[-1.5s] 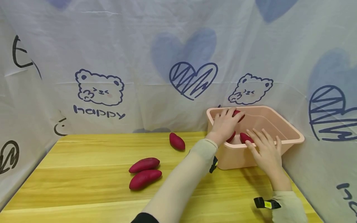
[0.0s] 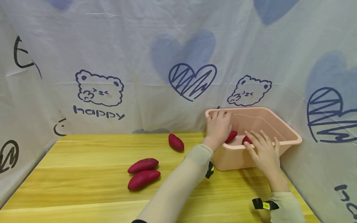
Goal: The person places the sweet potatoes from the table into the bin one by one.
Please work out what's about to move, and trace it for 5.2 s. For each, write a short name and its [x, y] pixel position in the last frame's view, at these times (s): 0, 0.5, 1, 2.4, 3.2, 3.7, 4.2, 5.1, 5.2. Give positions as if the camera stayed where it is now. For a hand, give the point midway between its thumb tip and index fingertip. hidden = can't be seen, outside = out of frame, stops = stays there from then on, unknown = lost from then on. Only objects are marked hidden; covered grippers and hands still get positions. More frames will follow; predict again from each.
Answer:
purple sweet potato: [176, 142] [176, 142] [176, 142] hidden [178, 139] [178, 139] [180, 136] [186, 127] [186, 126]
left hand: [227, 117] [223, 118] [209, 120] [184, 133] [180, 136] [180, 136] [182, 134] [189, 125] [189, 125]

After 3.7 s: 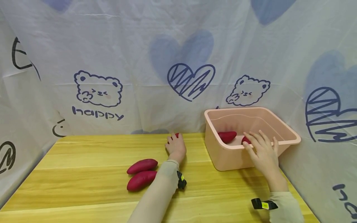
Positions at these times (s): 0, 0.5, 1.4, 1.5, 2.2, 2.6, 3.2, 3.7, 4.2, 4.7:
purple sweet potato: [177, 139] [179, 136] [184, 127] [185, 126] [189, 118] [195, 112] [208, 105] [222, 105] [233, 109] [236, 115]
left hand: [179, 136] [181, 134] [187, 126] [188, 125] [192, 119] [197, 113] [209, 108] [222, 110] [233, 115] [235, 121]

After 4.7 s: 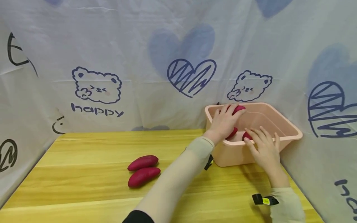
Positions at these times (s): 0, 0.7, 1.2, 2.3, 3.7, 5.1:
left hand: [237, 117] [237, 116] [234, 118] [225, 123] [200, 147] [159, 174]

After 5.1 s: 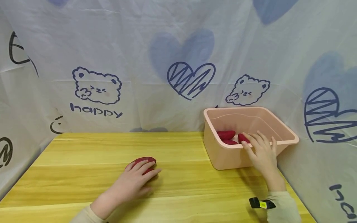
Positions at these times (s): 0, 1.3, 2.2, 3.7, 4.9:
purple sweet potato: [143, 177] [143, 175] [143, 173] [157, 156] [179, 142]
left hand: [157, 175] [150, 174] [150, 172] [164, 156] [183, 143]

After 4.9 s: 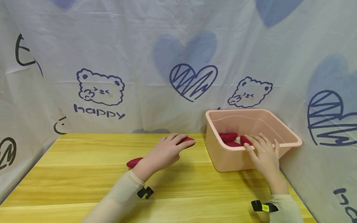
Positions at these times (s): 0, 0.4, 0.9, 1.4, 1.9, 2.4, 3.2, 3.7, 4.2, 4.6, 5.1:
purple sweet potato: [181, 144] [190, 138] [202, 131] [212, 124] [222, 120] [230, 122] [236, 121] [237, 123] hidden hidden hidden
left hand: [185, 144] [193, 139] [204, 133] [213, 125] [223, 121] [230, 122] [236, 123] [236, 123] [234, 122] stops

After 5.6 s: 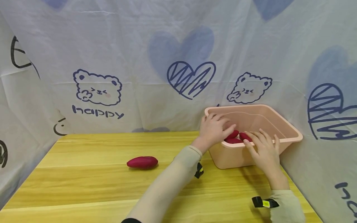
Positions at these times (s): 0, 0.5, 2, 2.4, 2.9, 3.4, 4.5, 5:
left hand: [229, 123] [222, 125] [193, 152] [182, 157] [169, 158] [161, 156] [154, 159] [153, 159]

